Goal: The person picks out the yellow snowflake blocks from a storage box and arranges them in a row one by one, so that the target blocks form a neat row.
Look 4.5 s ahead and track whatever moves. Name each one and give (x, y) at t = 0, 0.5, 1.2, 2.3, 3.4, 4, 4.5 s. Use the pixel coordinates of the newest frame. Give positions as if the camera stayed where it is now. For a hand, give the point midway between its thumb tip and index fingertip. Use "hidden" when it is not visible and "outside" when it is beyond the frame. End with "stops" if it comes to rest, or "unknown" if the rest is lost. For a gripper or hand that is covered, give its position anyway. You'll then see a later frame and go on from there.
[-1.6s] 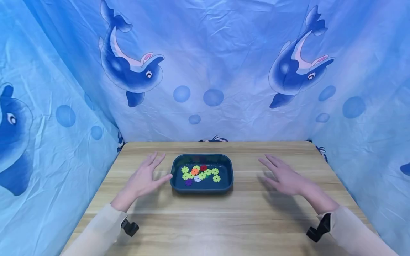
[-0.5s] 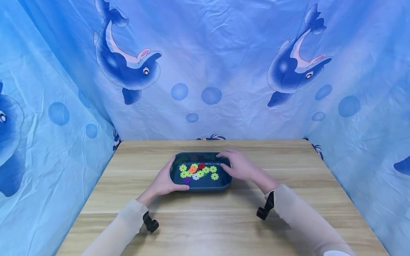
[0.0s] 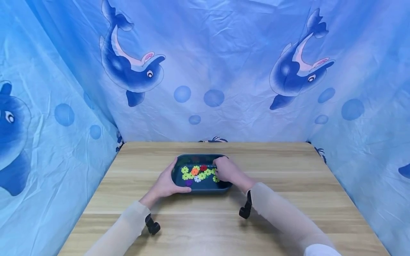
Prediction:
yellow snowflake block: (215, 171) hidden hidden (237, 155) (239, 168) (237, 172) (237, 175)
right hand: (210, 170) (211, 173) (208, 173) (232, 157) (234, 170) (233, 175) (233, 177)

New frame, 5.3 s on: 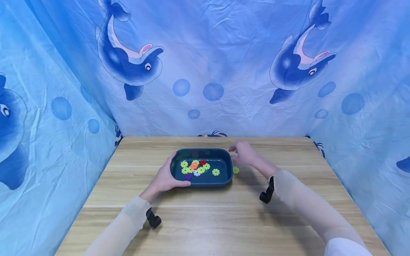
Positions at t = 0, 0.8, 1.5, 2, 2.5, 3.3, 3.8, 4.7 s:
yellow snowflake block: (216, 172) (216, 172) (214, 173) (216, 168) (230, 158) (244, 161) (246, 164) (244, 169)
right hand: (228, 155) (209, 166) (208, 174) (211, 170) (225, 159) (239, 164) (241, 166) (239, 171)

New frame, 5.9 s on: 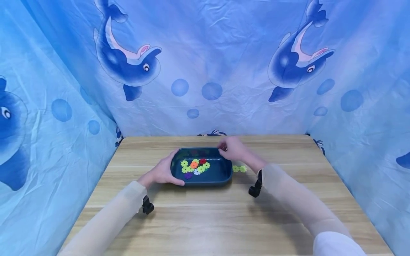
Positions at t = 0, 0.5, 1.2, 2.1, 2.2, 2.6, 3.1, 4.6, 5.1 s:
yellow snowflake block: (206, 166) (206, 166) hidden (209, 164) (211, 161) (220, 152) (232, 148) (252, 159) (253, 163)
right hand: (214, 150) (201, 160) (197, 167) (204, 165) (205, 163) (213, 154) (226, 150) (247, 162) (248, 165)

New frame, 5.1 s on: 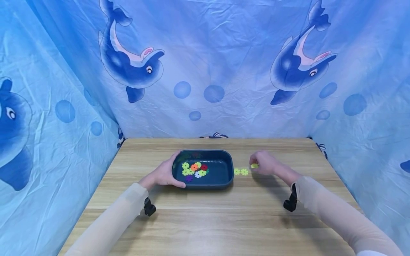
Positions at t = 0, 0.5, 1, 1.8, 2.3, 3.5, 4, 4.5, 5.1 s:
right hand: (249, 168) (248, 173) (247, 174) (247, 174) (243, 160) (207, 155) (199, 167) (196, 176) (198, 176)

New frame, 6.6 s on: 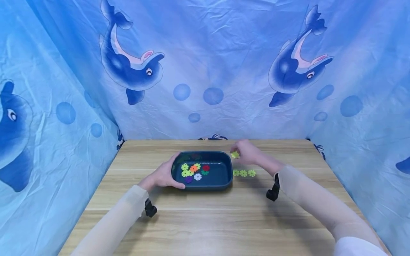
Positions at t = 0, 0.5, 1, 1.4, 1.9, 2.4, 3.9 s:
yellow snowflake block: (235, 155) (250, 158) (257, 162) (259, 165) (261, 168) (260, 171) (260, 173)
right hand: (230, 157) (243, 162) (252, 164) (254, 167) (258, 171) (258, 173) (256, 167)

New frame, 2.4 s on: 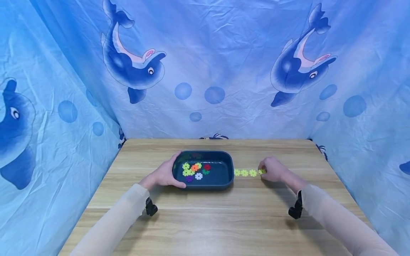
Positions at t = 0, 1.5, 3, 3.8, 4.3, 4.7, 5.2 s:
right hand: (259, 173) (257, 167) (206, 155) (192, 165) (193, 169) (192, 171) (200, 166)

